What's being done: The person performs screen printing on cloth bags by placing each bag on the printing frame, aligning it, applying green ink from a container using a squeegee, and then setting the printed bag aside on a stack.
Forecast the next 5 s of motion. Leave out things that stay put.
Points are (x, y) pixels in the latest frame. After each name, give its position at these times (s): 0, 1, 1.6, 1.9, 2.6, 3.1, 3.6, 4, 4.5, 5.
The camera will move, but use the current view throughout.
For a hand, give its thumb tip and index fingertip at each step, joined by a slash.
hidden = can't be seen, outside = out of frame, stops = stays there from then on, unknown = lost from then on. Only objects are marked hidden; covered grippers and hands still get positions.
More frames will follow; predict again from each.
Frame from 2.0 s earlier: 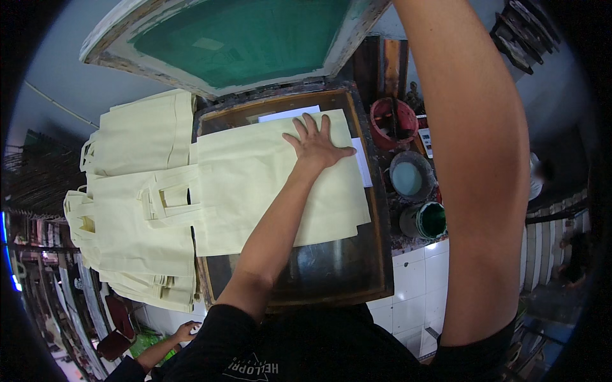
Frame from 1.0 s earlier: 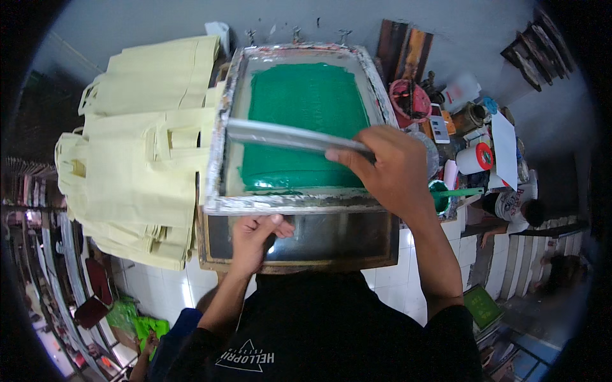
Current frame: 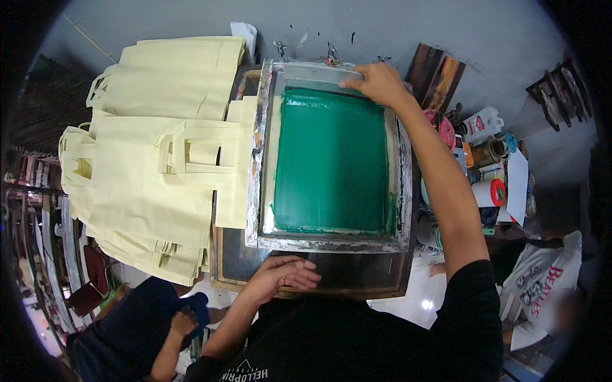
screen printing frame with green ink: (331, 158) (331, 158) (331, 158) (338, 157) (368, 41) (361, 21) (364, 13) (352, 8) (346, 10) (354, 8)
metal squeegee: (330, 78) (324, 143) (320, 225) (323, 232) hidden hidden hidden hidden hidden hidden
cream cloth tote bag: (235, 162) (235, 162) (235, 162) (235, 162) (324, 165) (295, 162) (135, 180) (128, 336) hidden hidden
cream cloth tote bag: hidden hidden hidden hidden hidden (390, 196) (390, 196) (329, 162) (329, 161) (321, 161)
left hand: (303, 262)/(311, 266) (302, 144)/(295, 135) (295, 245)/(287, 210) (281, 250)/(229, 210) (247, 171)/(230, 152) (203, 133)/(194, 131) (209, 129)/(188, 103) (389, 152)/(374, 114) (395, 152)/(378, 111) (398, 151)/(376, 108)
right hand: (339, 89)/(357, 79) (335, 154)/(359, 142) (341, 234)/(353, 224) (357, 242)/(362, 231) outside outside outside outside outside outside

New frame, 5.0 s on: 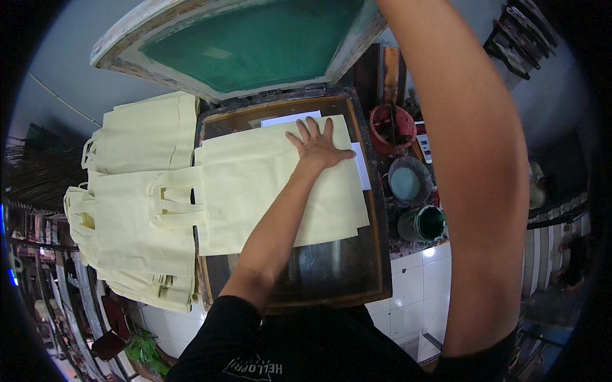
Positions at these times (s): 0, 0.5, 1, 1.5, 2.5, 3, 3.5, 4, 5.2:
screen printing frame with green ink: (253, 43) (275, 173) (285, 175) (289, 178) (283, 181) (283, 181) (280, 180) (230, 123) (270, 47)
metal squeegee: hidden (253, 205) (281, 240) (275, 141) (273, 140) (279, 222) (285, 243) (211, 79) hidden
cream cloth tote bag: (277, 183) (182, 211) (182, 211) (182, 211) (182, 211) (182, 211) (182, 211) (182, 211) (147, 226)
left hand: (355, 155)/(326, 121) (261, 260)/(272, 257) (284, 265)/(289, 273) (283, 269)/(289, 278) (255, 146)/(251, 141) (259, 229)/(254, 221) (262, 268)/(219, 231) (199, 202)/(174, 176) (129, 191)/(113, 179)
right hand: outside (289, 214)/(313, 206) (300, 244)/(318, 234) (291, 147)/(306, 136) (284, 147)/(308, 134) (291, 227)/(316, 215) (310, 248)/(318, 240) (261, 62)/(305, 51) outside

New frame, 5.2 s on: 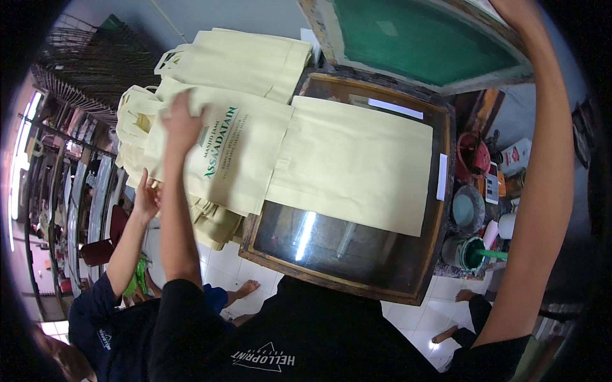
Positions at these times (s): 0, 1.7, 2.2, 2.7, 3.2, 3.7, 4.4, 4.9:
screen printing frame with green ink: (416, 38) hidden (396, 34) (377, 130) (377, 157) stops
metal squeegee: hidden hidden hidden (400, 93) (358, 213) (381, 103) (375, 105) (368, 163)
cream cloth tote bag: (352, 164) (357, 162) (329, 155) (290, 148) stops
left hand: (206, 110)/(191, 91) (434, 168)/(427, 130) unknown

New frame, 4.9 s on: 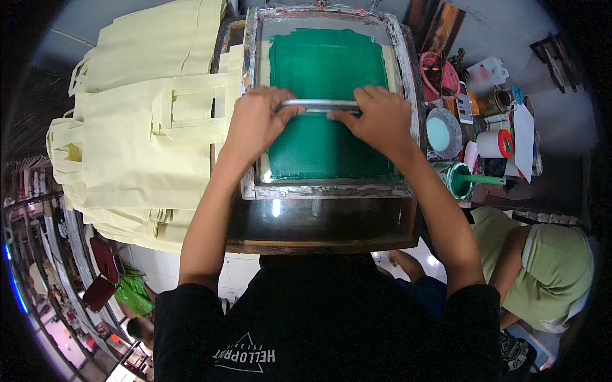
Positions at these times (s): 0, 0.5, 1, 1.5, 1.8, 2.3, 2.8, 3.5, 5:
screen printing frame with green ink: (330, 95) (330, 95) (329, 60) outside outside outside outside outside outside
metal squeegee: (320, 106) (320, 174) (330, 83) hidden hidden hidden hidden hidden hidden
cream cloth tote bag: (228, 95) (228, 95) (228, 95) (317, 105) (312, 104) (152, 148) (171, 139) (171, 139) hidden
cream cloth tote bag: hidden hidden hidden hidden hidden (321, 118) (329, 112) (323, 105) (227, 110)
left hand: (299, 108)/(290, 100) (296, 192)/(284, 157) (254, 175)/(119, 112) (237, 134)/(218, 114) (223, 120)/(212, 114) (77, 146)/(62, 138) (387, 100)/(369, 64) (397, 93)/(362, 50) (360, 53)/(354, 35)
right hand: (333, 117)/(362, 105) (344, 181)/(364, 175) (410, 107)/(434, 86) unknown

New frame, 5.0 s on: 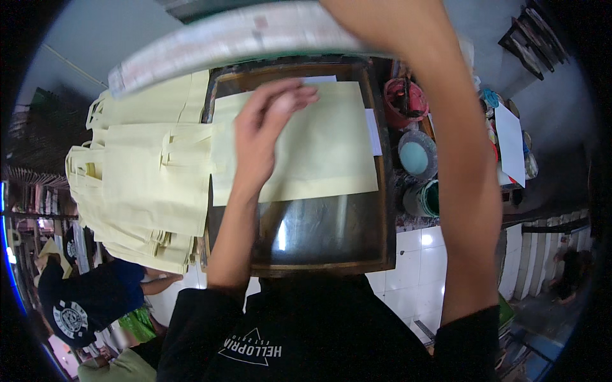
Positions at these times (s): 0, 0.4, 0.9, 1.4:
screen printing frame with green ink: (258, 40) (303, 135) stops
metal squeegee: hidden (291, 191) (289, 151) (289, 69)
left hand: (289, 95)/(295, 79) (285, 224)/(293, 227) (288, 228)/(292, 233) (279, 233)/(297, 231)
right hand: outside (312, 195)/(338, 186) (302, 156)/(323, 141) (296, 74)/(315, 61)

